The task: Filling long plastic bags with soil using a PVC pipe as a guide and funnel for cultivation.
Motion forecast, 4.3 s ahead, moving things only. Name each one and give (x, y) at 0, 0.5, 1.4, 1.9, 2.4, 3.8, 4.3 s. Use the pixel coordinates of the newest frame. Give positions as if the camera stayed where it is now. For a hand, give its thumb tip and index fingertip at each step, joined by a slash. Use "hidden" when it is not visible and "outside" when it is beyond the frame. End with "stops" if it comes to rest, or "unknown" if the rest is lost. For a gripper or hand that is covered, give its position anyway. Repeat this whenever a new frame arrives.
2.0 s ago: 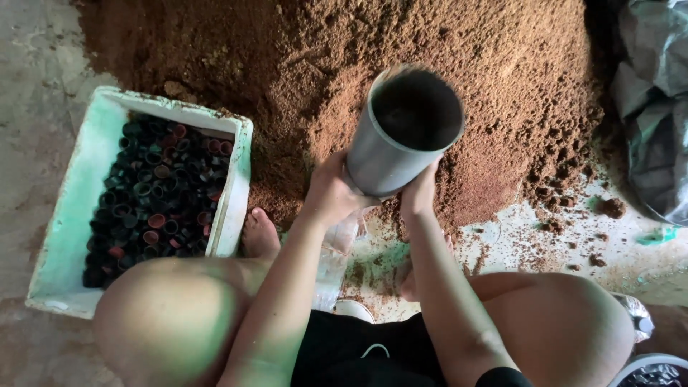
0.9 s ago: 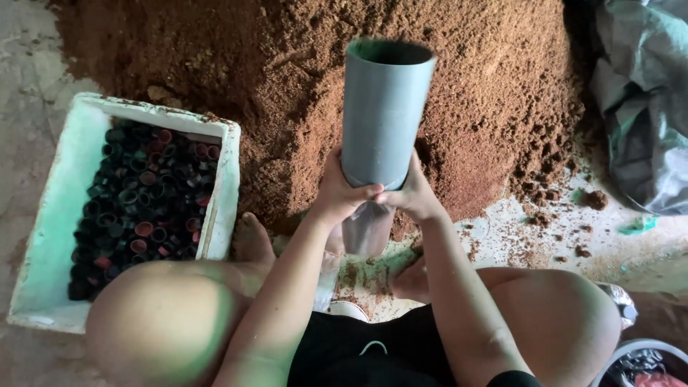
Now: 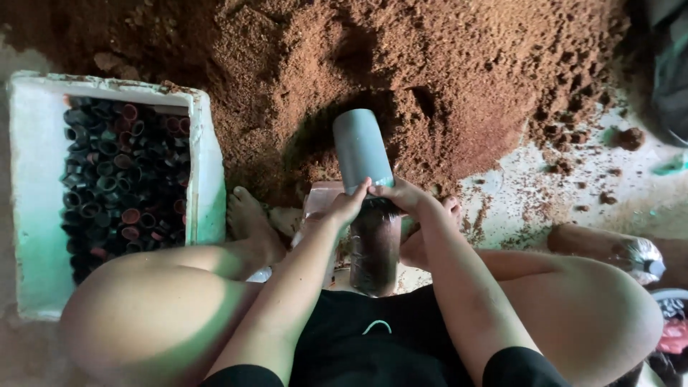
gray PVC pipe: (361, 151) (334, 136) (345, 110) (371, 104) (333, 120) (350, 79) (343, 75)
clear plastic bag of soil: (375, 245) (352, 229) (343, 205) (341, 191) (338, 176) (330, 165) (331, 169)
left hand: (378, 181)/(357, 202) (354, 174)/(334, 179) (366, 165)/(319, 121) (367, 183)/(324, 120) (351, 161)/(319, 117) (332, 153)/(308, 116) (341, 153)/(311, 115)
right hand: (366, 191)/(373, 187) (337, 184)/(346, 162) (387, 122)/(365, 121) (419, 113)/(378, 110) (375, 128)/(351, 107) (333, 152)/(357, 116) (326, 160)/(351, 115)

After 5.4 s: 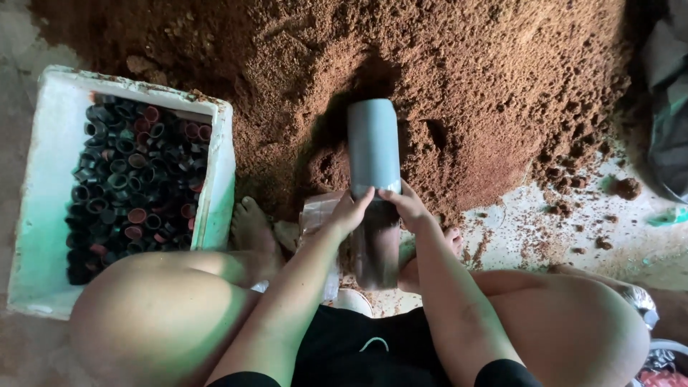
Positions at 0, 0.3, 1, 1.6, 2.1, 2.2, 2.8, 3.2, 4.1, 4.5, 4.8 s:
gray PVC pipe: (374, 146) (375, 132) (389, 130) (390, 150) (422, 126) (426, 123) (399, 135) (388, 138) (487, 123) (446, 137) (450, 136)
clear plastic bag of soil: (377, 241) (372, 229) (373, 225) (375, 224) hidden hidden hidden (359, 194) (369, 173) (365, 167) (368, 166)
left hand: (385, 186)/(369, 194) (374, 178)/(362, 188) (406, 195)/(365, 158) (401, 209)/(354, 170) (406, 200)/(373, 144) (407, 199)/(371, 139) (383, 183)/(366, 139) (381, 199)/(354, 144) (369, 161)/(349, 144) (354, 157)/(341, 145) (347, 150)/(349, 144)
right hand: (372, 190)/(381, 176) (370, 180)/(379, 165) (435, 137)/(399, 138) (448, 148)/(400, 148) (466, 144)/(420, 140) (461, 144)/(416, 142) (427, 146)/(384, 160) (367, 167)/(431, 109) (465, 136)/(511, 140) (429, 157)/(455, 154) (421, 146)/(444, 151)

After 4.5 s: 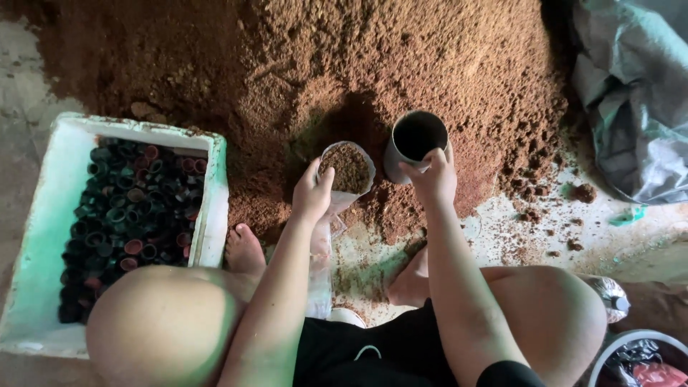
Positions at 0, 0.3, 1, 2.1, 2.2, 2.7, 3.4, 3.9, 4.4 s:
clear plastic bag of soil: (345, 178) (347, 178) (355, 159) (351, 162) (351, 159) (352, 171) (348, 167) (346, 178) (350, 171)
left hand: (334, 169)/(321, 161) (327, 163)/(329, 160) (322, 141)/(330, 133) (319, 145)/(327, 152) (319, 144)/(331, 156) (350, 182)/(339, 182) (317, 160)/(322, 154) (341, 158)/(299, 153) (326, 163)/(331, 172)
right hand: (403, 167)/(425, 162) (392, 154)/(413, 156) (384, 159)/(385, 170) (384, 150)/(380, 167) (391, 150)/(385, 168) (368, 167)/(384, 166) (378, 162)/(374, 176) (358, 174)/(381, 169) (373, 163)/(373, 170)

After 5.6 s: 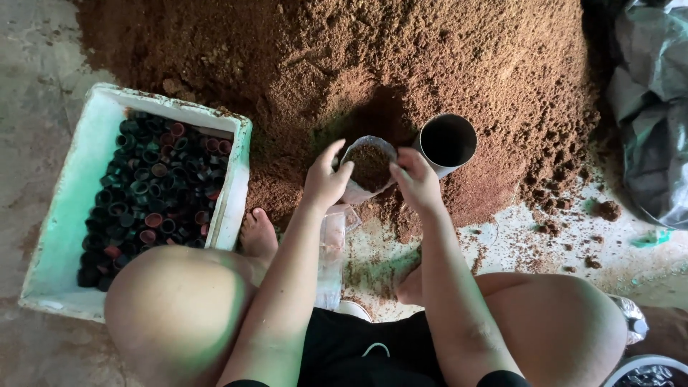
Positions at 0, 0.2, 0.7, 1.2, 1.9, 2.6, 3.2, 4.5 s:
clear plastic bag of soil: (368, 171) (368, 170) (365, 179) (366, 187) (359, 179) (361, 176) (362, 173) (365, 168)
left hand: (353, 166)/(345, 143) (371, 197)/(372, 164) (348, 175)/(337, 193) (351, 187)/(344, 193) (350, 178)/(346, 181) (358, 177)/(358, 174) (367, 183)/(354, 141) (359, 152)/(364, 148)
right hand: (391, 168)/(399, 152) (369, 206)/(380, 166) (379, 182)/(384, 182) (377, 186)/(393, 180) (361, 189)/(364, 171) (360, 185)/(360, 158) (375, 169)/(368, 160) (372, 159)/(376, 149)

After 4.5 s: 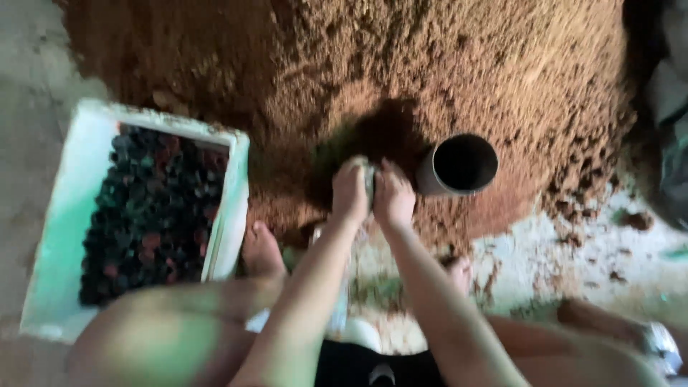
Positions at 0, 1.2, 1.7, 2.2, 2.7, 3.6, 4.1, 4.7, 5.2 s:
clear plastic bag of soil: (370, 184) (370, 188) (372, 194) (374, 185) (375, 192) (376, 188) (374, 193) (377, 197) (376, 207)
left hand: (363, 169)/(368, 162) (364, 185)/(361, 168) (376, 177)/(366, 168) (358, 186)/(357, 186) (369, 209)/(365, 202) (359, 193)/(358, 200) (366, 193)/(357, 199) (365, 207)/(361, 201) (355, 202)/(352, 206)
right hand: (378, 175)/(382, 163) (374, 180)/(378, 178) (385, 185)/(391, 177) (404, 176)/(407, 180) (397, 178)/(404, 180) (405, 170)/(407, 177) (403, 195)/(394, 185) (405, 195)/(404, 190) (401, 205)/(394, 189)

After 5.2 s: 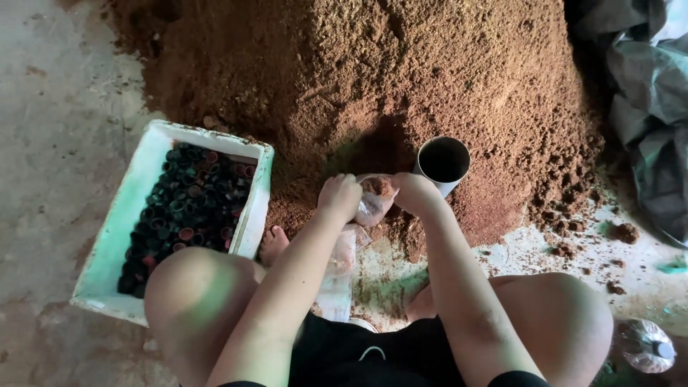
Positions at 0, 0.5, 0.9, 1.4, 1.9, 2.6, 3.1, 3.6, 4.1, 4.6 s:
clear plastic bag of soil: (374, 199) (382, 188) (380, 185) (376, 195) (369, 193) (370, 187) (365, 188) stops
left hand: (356, 193)/(353, 197) (386, 203)/(386, 179) (378, 181)/(374, 186) (375, 187)/(373, 193) (363, 195)/(364, 188) (368, 187)/(366, 190) (360, 186)/(357, 187) (366, 193)/(361, 183) (358, 188)/(360, 182) (350, 190)/(355, 177)
right hand: (395, 196)/(390, 185) (396, 186)/(399, 189) (393, 188)/(405, 173) (370, 205)/(372, 170) (363, 193)/(366, 173) (362, 193)/(364, 174) (362, 191)/(364, 177) (364, 196)/(360, 185) (364, 188)/(364, 182) (365, 188)/(365, 183)

